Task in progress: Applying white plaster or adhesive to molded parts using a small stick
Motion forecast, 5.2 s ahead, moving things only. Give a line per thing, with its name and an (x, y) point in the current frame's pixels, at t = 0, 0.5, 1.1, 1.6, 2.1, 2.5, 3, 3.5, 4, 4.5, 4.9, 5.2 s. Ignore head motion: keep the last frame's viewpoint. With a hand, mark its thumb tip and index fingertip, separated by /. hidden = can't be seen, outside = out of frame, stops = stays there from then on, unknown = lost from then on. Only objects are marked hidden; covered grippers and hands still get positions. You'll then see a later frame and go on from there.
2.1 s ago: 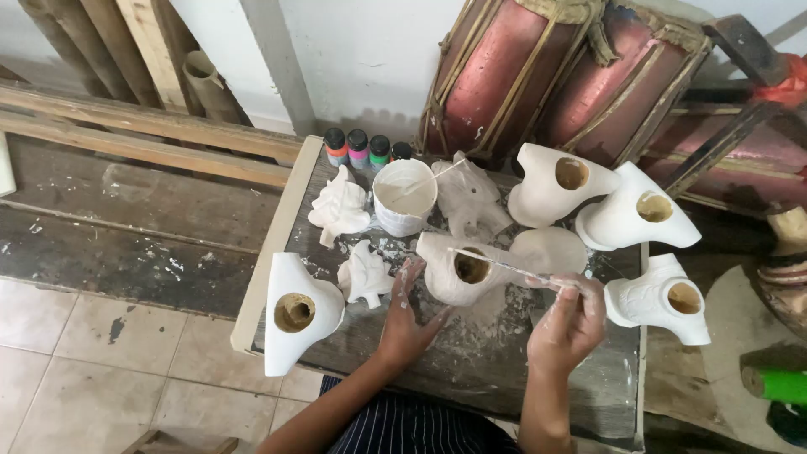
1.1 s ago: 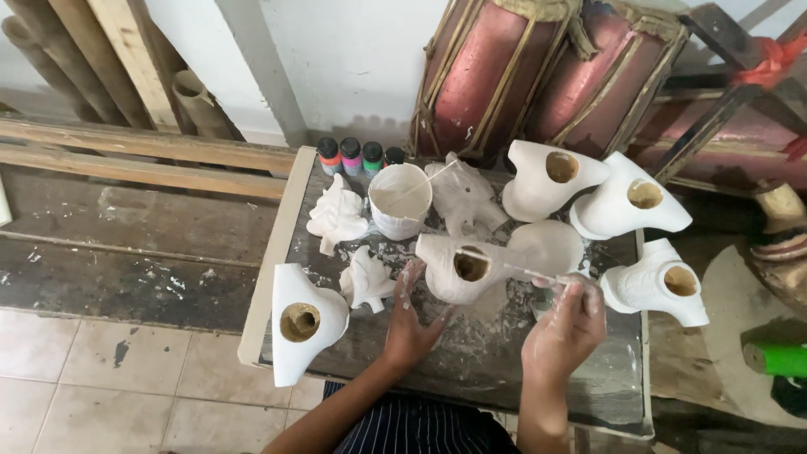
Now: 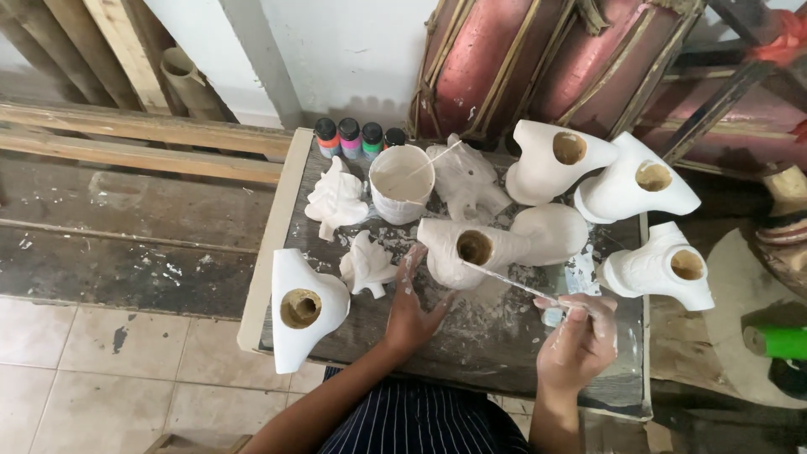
thin plaster-coated brush stick: (517, 285) (510, 299) (518, 294) (512, 295) (520, 295) (525, 290) (523, 293) (523, 286) (511, 291) (503, 296) (507, 258) (505, 290)
right hand: (578, 307)/(565, 299) (568, 317)/(554, 312) (579, 318)/(568, 305) (568, 315)/(559, 306) (579, 318)/(571, 308) (592, 318)/(588, 306) (587, 318)/(580, 304) (577, 306)/(571, 298) (564, 309)/(554, 304) (556, 306)/(541, 308) (572, 277)/(557, 275) (560, 303)/(548, 297)

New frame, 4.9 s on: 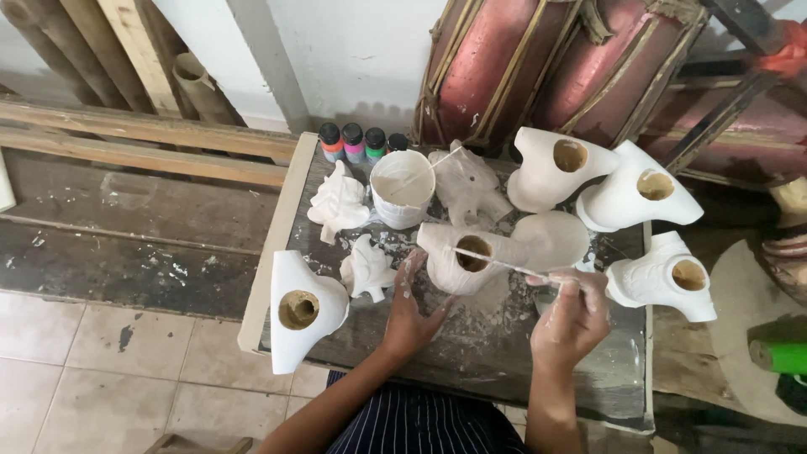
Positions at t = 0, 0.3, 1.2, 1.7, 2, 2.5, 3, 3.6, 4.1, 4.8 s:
thin plaster-coated brush stick: (504, 264) (503, 296) (515, 277) (502, 291) (508, 248) (498, 246) (500, 243) (504, 265) (511, 248) (513, 267)
right hand: (570, 284)/(555, 281) (558, 310)/(546, 304) (581, 298)/(567, 295) (563, 302)/(549, 301) (571, 266)/(557, 266) (570, 264)/(556, 266) (572, 257)/(555, 258) (567, 265)/(548, 270) (579, 262)/(561, 262) (571, 270)/(557, 268)

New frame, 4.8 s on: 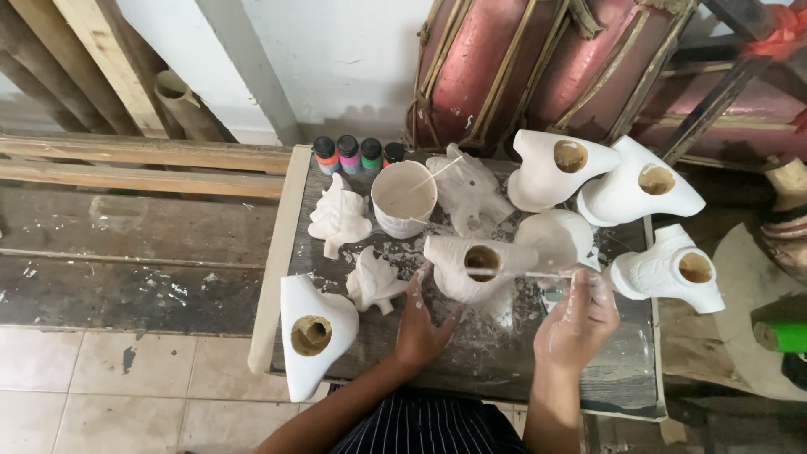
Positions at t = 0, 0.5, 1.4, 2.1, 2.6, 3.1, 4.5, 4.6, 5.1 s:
thin plaster-coated brush stick: (523, 274) (523, 270) (515, 321) (528, 315) (517, 319) (527, 306) (528, 310) (520, 319) (523, 318)
right hand: (582, 274)/(568, 273) (591, 276)/(577, 275) (565, 330)/(551, 321) (590, 346)/(576, 328) (571, 331)/(560, 320) (585, 335)/(575, 323) (589, 338)/(572, 322) (575, 333)/(560, 322) (575, 338)/(556, 323)

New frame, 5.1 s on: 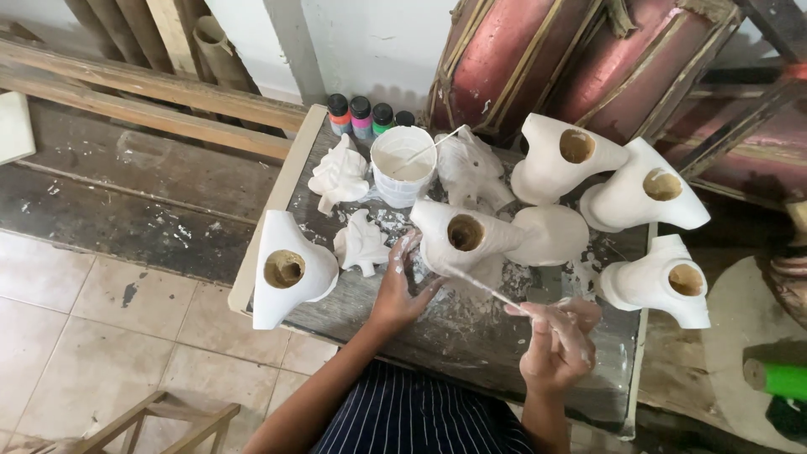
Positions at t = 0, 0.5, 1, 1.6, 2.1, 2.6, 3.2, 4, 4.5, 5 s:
thin plaster-coated brush stick: (494, 293) (493, 283) (488, 294) (530, 287) (538, 278) (552, 276) (548, 286) (557, 286) (569, 281) (593, 282)
left hand: (444, 282)/(408, 233) (444, 281)/(410, 232) (439, 280)/(411, 235) (443, 281)/(409, 233) (442, 281)/(413, 232) (444, 281)/(410, 233) (446, 282)/(413, 234) (446, 283)/(411, 235) (449, 283)/(408, 235) (460, 288)/(412, 231)
right hand: (541, 318)/(526, 303) (541, 321)/(532, 304) (541, 319)/(527, 306) (592, 319)/(582, 308) (605, 309)/(585, 301) (617, 306)/(597, 299) (616, 298)/(591, 300) (628, 295)/(602, 297) (639, 295)/(613, 297) (666, 314)/(644, 310)

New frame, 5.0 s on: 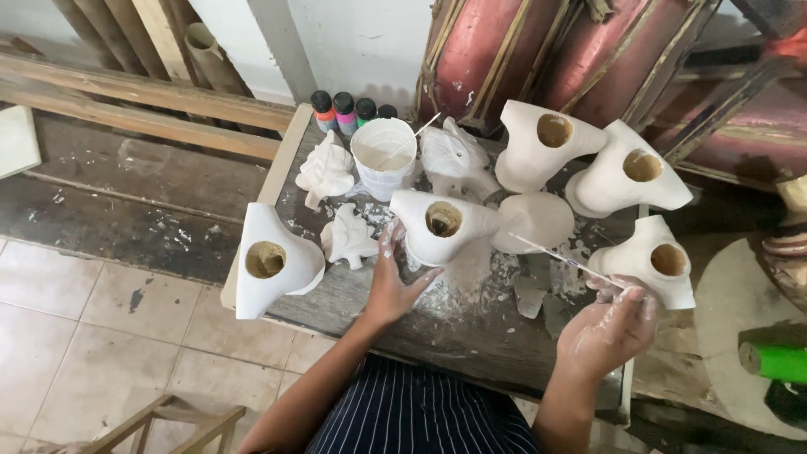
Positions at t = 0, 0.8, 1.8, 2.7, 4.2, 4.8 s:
white molded puppet torso: (440, 227) (470, 208) (515, 225) (487, 210) (461, 198) (455, 203)
thin plaster-coated brush stick: (570, 262) (629, 295) (590, 283) (545, 249) (531, 273) (542, 256)
left hand: (441, 274)/(392, 219) (486, 268)/(434, 219) (514, 294)/(456, 222) (491, 282)/(434, 203) (453, 282)/(442, 252) (445, 285)/(447, 253)
right hand: (641, 290)/(621, 287) (709, 342)/(690, 343) (674, 313)/(649, 295) (618, 290)/(597, 267) (616, 287)/(595, 292) (622, 288)/(602, 288)

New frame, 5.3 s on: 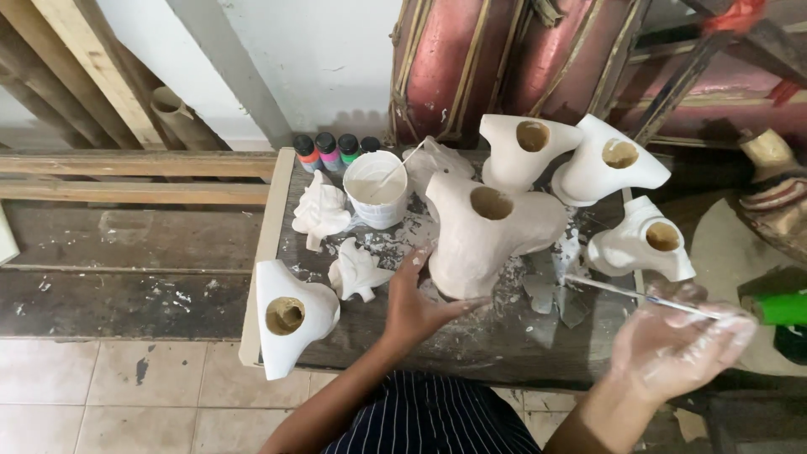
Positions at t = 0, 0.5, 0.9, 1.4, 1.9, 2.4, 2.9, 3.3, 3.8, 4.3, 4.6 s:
white molded puppet torso: (483, 231) (559, 170) (643, 294) (720, 376) (692, 361) (663, 343) (664, 336) stops
thin plaster-coated brush stick: (643, 296) (737, 351) outside outside outside outside outside (682, 339) (478, 209) (381, 196) (381, 196)
left hand: (483, 302)/(434, 244) (549, 229)/(494, 176) (571, 335)/(551, 256) (637, 396)/(654, 326) (618, 376)/(637, 304) (607, 370)/(629, 302) (592, 354)/(608, 288) (516, 321)/(515, 308) (427, 317)/(435, 319) (428, 274)/(445, 265) (430, 251)/(449, 243)
right hand: (734, 329)/(730, 318) outside/(789, 425) outside outside outside outside outside (782, 393)/(771, 374) (518, 230)/(511, 223) (467, 122)/(467, 123) (460, 82)/(444, 91)

